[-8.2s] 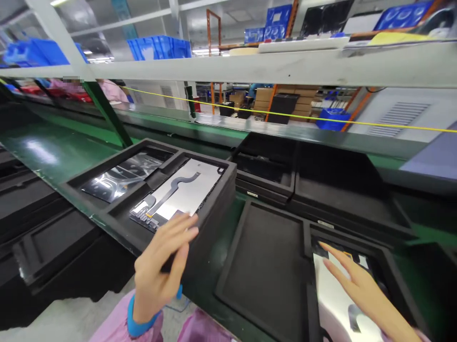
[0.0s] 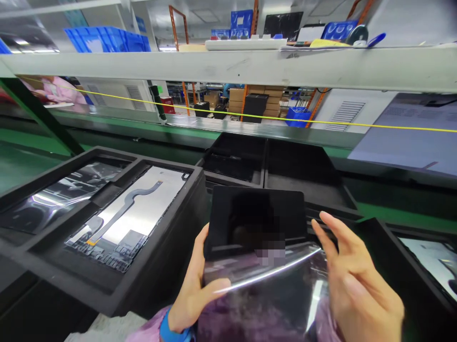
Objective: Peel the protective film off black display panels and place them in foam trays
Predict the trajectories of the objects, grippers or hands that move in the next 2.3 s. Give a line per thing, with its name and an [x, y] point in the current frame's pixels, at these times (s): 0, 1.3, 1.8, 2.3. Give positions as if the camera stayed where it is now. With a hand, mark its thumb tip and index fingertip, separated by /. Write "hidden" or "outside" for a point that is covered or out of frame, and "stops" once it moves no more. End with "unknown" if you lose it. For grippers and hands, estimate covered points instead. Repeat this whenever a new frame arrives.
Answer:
black display panel with protective film: [261, 276] [276, 308] [275, 306] [287, 299]
left hand: [227, 274]/[208, 224] [238, 246]/[240, 229] unknown
right hand: [344, 272]/[334, 288] [314, 234]/[324, 255] [307, 228]/[315, 247] [306, 226]/[315, 242]

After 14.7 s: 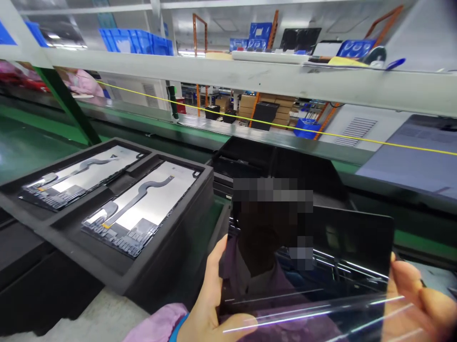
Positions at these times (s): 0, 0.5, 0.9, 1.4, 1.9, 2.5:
black display panel with protective film: [303, 290] [275, 297] [253, 299] [276, 310] [284, 307] [283, 297]
left hand: [258, 315]/[218, 231] [245, 288]/[231, 220] [241, 259]/[244, 218] [236, 238]/[239, 214] unknown

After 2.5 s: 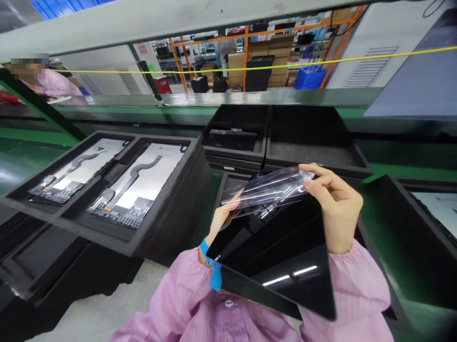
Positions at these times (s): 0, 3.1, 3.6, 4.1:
black display panel with protective film: [275, 237] [262, 241] [261, 238] [270, 233]
left hand: [243, 199]/[247, 187] [238, 199]/[241, 199] [236, 199]/[236, 200] [237, 217]/[230, 178]
right hand: [309, 179]/[314, 196] [298, 182]/[304, 198] [298, 183]/[304, 199] [312, 178]/[305, 205]

